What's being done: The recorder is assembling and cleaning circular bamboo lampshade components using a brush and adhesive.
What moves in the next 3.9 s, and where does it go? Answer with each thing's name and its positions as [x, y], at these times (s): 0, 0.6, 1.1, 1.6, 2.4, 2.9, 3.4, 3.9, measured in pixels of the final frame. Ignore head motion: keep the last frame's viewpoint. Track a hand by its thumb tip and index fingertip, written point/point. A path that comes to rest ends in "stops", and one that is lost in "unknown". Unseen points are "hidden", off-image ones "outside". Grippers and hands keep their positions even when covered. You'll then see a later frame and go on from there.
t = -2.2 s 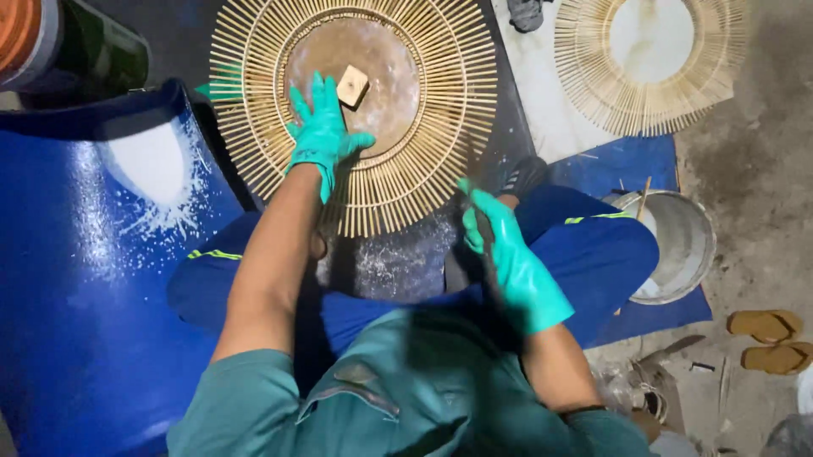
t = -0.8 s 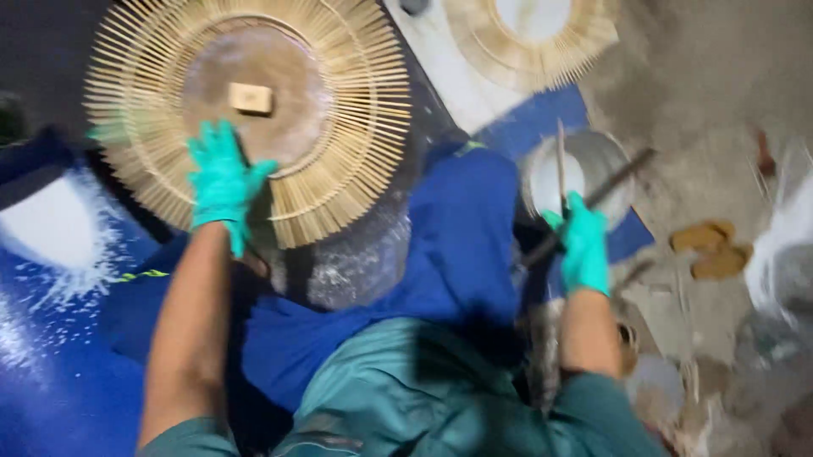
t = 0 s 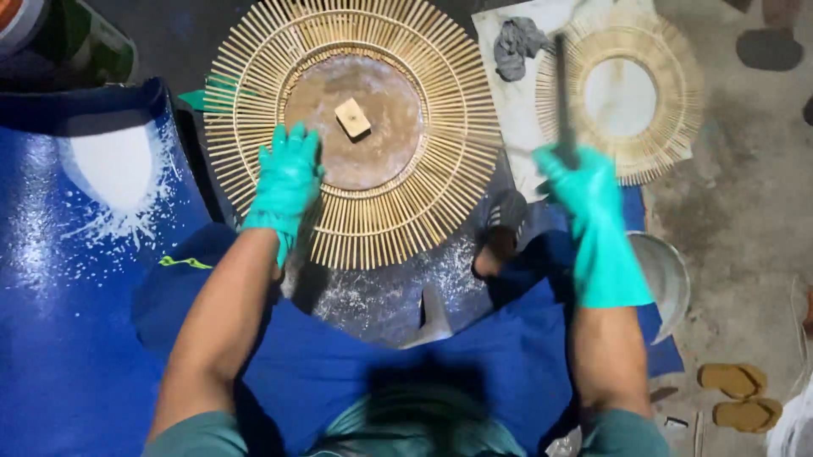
long dark metal bar: [564, 133] [476, 148] [526, 144] [504, 141] [533, 134] [507, 143] [551, 150] [498, 230]
thin flat bamboo stick: [518, 150] [445, 180] [504, 171] [496, 169] [516, 156] [494, 167] [525, 156] [440, 210]
left hand: [321, 174]/[313, 132] [396, 170]/[399, 159] [365, 184]/[325, 120] [364, 183]/[326, 120] [352, 185]/[327, 124] [357, 185]/[324, 118] [358, 179]/[316, 113] unknown
right hand: [540, 152]/[545, 154] [461, 174]/[464, 178] [510, 169]/[519, 176] [492, 165]/[497, 176] [516, 151]/[520, 164] [495, 162]/[501, 171] [519, 154]/[519, 161] [450, 197]/[444, 191]

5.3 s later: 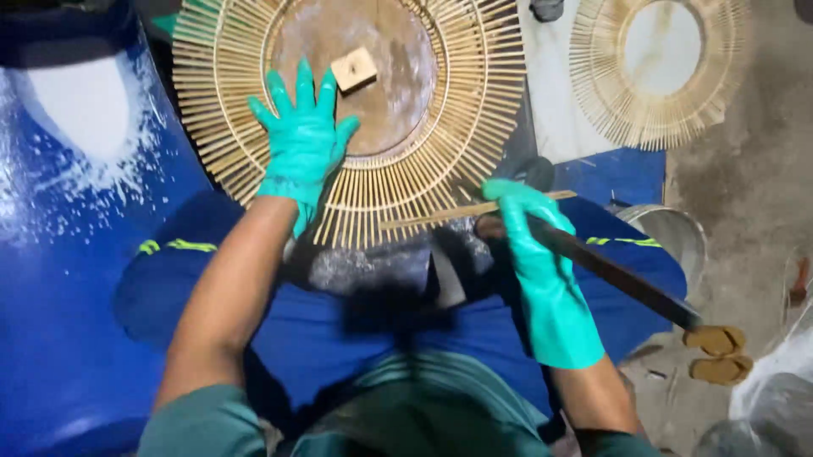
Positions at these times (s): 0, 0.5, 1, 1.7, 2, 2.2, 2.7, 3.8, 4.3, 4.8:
long dark metal bar: [578, 251] [570, 253] [569, 241] [569, 110] [565, 114] [589, 117] [569, 204] [580, 216] [573, 127] [568, 123]
thin flat bamboo stick: [478, 209] [469, 212] [474, 194] [523, 127] [526, 128] [533, 132] [491, 185] [500, 178] [533, 141] [527, 143]
left hand: [357, 119]/[327, 58] [359, 135]/[331, 69] [358, 136]/[330, 65] [367, 139]/[339, 68] [366, 140]/[340, 70] [360, 138]/[335, 69] [366, 132]/[328, 63] [369, 131]/[330, 48] [374, 148]/[338, 61] [371, 150]/[339, 61]
right hand: [506, 194]/[497, 184] [496, 200]/[488, 185] [499, 185]/[493, 170] [534, 123]/[547, 131] [533, 122]/[540, 133] [549, 131]/[560, 139] [518, 169]/[507, 159] [520, 167]/[514, 160] [541, 136]/[556, 146] [530, 139]/[536, 150]

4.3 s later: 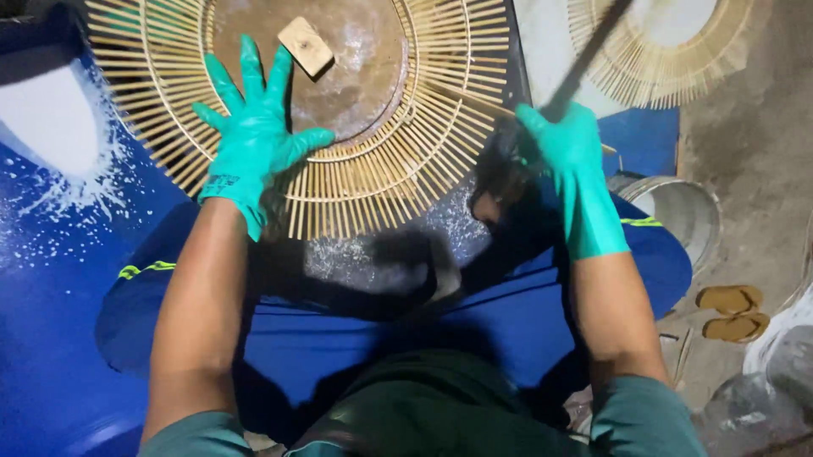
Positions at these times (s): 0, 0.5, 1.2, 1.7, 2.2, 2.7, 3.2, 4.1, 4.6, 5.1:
large bamboo spoke ring on wooden disc: [305, 48] [307, 46] [305, 40] [307, 41] [308, 45] [308, 46] [297, 38] [292, 25] [299, 22] [312, 50]
long dark metal bar: [563, 96] [555, 92] [575, 86] [557, 86] [563, 104] [510, 192] [491, 202] [466, 226] [458, 209] [486, 205]
thin flat bamboo stick: [518, 116] [510, 120] [526, 107] [509, 112] [520, 93] [498, 169] hidden hidden hidden hidden
left hand: [334, 142]/[281, 45] [331, 144]/[282, 45] [326, 143]/[292, 52] [327, 145]/[290, 47] [321, 138]/[289, 47] [318, 141]/[288, 42] [325, 128]/[280, 34] [332, 117]/[272, 27] [336, 123]/[275, 43] [333, 136]/[279, 42]
right hand: [526, 110]/[545, 119] [512, 115]/[521, 126] [533, 103]/[543, 111] [516, 107]/[527, 113] [552, 106]/[553, 95] [508, 162]/[482, 152] [481, 160]/[463, 167] [473, 189]/[458, 173] [463, 180]/[452, 179] [486, 166]/[465, 161]

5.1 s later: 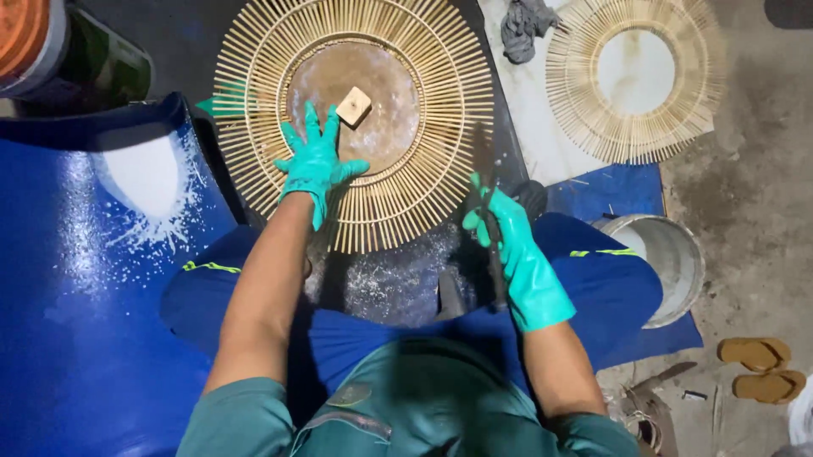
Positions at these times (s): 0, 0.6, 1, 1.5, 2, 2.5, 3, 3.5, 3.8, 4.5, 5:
large bamboo spoke ring on wooden disc: [353, 107] [346, 89] [345, 85] [358, 97] [369, 113] [371, 100] [371, 101] [368, 105] [368, 106] [368, 108] [364, 114]
long dark metal bar: [489, 218] [479, 240] [473, 241] [477, 235] [518, 209] [540, 126] [531, 133] [527, 125] [527, 127] [530, 127] [534, 127]
thin flat bamboo stick: hidden hidden hidden hidden [490, 202] [514, 145] [513, 148] [509, 136] [509, 137] [512, 135] [518, 135]
left hand: [366, 168]/[330, 102] [372, 156]/[331, 97] [375, 147]/[328, 93] [373, 162]/[340, 99] [359, 167]/[348, 104] [380, 165]/[352, 112] [378, 167]/[353, 112] [384, 169]/[354, 111] [382, 171]/[354, 109] [381, 175]/[353, 111] [369, 180]/[345, 119]
right hand: [486, 185]/[471, 184] [481, 190]/[471, 195] [474, 221]/[465, 220] [471, 210]/[459, 227] [502, 190]/[530, 175] [514, 139]/[529, 138] [513, 144]/[521, 150] [512, 133]/[524, 138] stops

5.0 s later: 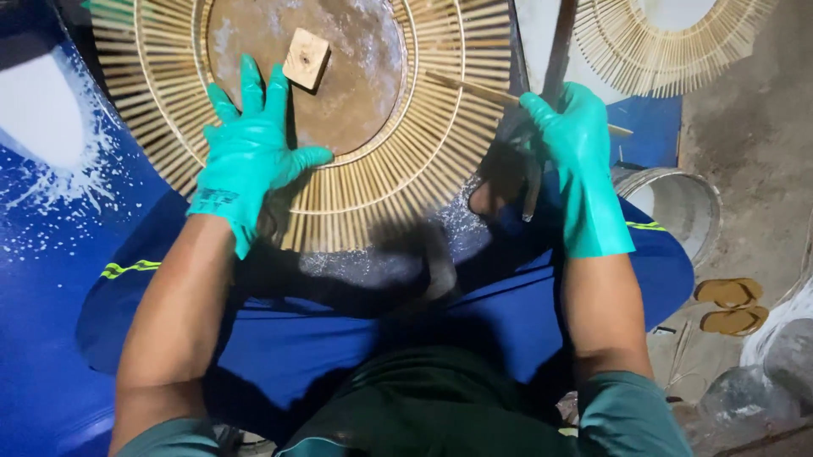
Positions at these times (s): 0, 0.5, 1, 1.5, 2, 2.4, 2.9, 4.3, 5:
large bamboo spoke ring on wooden disc: [306, 58] [304, 52] [305, 56] [298, 55] [286, 62] [286, 51] [294, 43] [272, 36] [282, 32]
long dark metal bar: [550, 95] [539, 95] [540, 98] [612, 136] [491, 227] [496, 249] [498, 251] [512, 222] [552, 251]
thin flat bamboo stick: [527, 104] [515, 106] [517, 108] [504, 131] [394, 194] [401, 204] [406, 209] [444, 171] [469, 199]
left hand: [319, 159]/[277, 65] [320, 161]/[274, 56] [319, 163]/[276, 62] [316, 147]/[266, 70] [312, 120]/[246, 66] [307, 125]/[253, 67] [303, 124]/[257, 63] [296, 115]/[238, 55] [291, 105]/[233, 48]
right hand: [524, 98]/[535, 109] [519, 103]/[529, 115] [517, 101]/[533, 114] [538, 130]/[548, 125] [422, 191]/[419, 177] [435, 203]/[424, 193] [431, 209]/[424, 187] [466, 183]/[451, 169] [481, 199]/[472, 186]

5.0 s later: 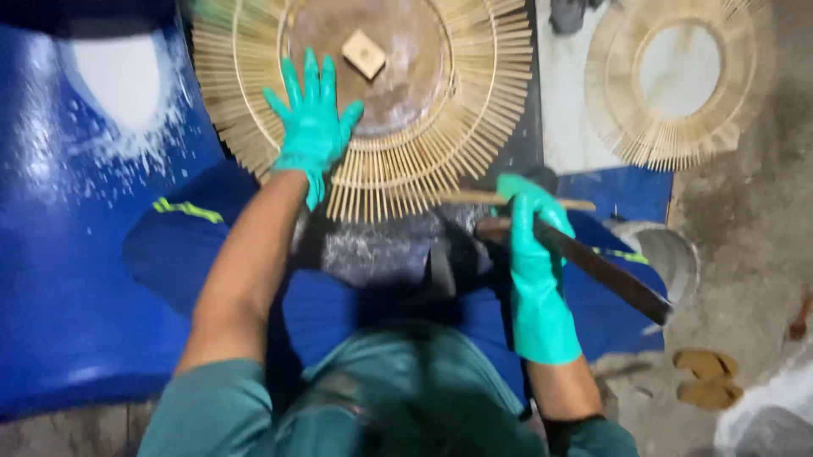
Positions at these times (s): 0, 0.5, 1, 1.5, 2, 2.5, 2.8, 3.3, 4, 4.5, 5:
large bamboo spoke ring on wooden disc: [363, 55] [368, 61] [370, 60] [375, 65] [376, 64] [376, 70] [378, 74] [366, 46] [373, 39] [375, 38] [380, 40]
long dark metal bar: [569, 249] [557, 240] [578, 119] [568, 125] [614, 180] [593, 172] [597, 182] [502, 213] [527, 211] [550, 207] [565, 197]
thin flat bamboo stick: [502, 199] [473, 188] [536, 140] [535, 139] [536, 149] [523, 139] [524, 140] [430, 181] [486, 178] [494, 168] [515, 158]
left hand: [358, 113]/[322, 62] [363, 113]/[326, 59] [374, 127]/[335, 68] [378, 125]/[339, 66] [370, 122]/[338, 57] [367, 124]/[338, 62] [369, 121]/[340, 58] [378, 127]/[341, 62] [369, 132]/[347, 68] [374, 135]/[341, 69] [372, 140]/[345, 71]
right hand: [513, 199]/[505, 190] [503, 186]/[498, 174] [540, 137]/[556, 140] [536, 133]/[550, 143] [568, 126]/[555, 124] [539, 136]/[533, 129] [541, 129]/[536, 128] [458, 179]/[458, 168] [485, 185]/[484, 169] [502, 176]/[501, 165] [519, 168]/[520, 157]

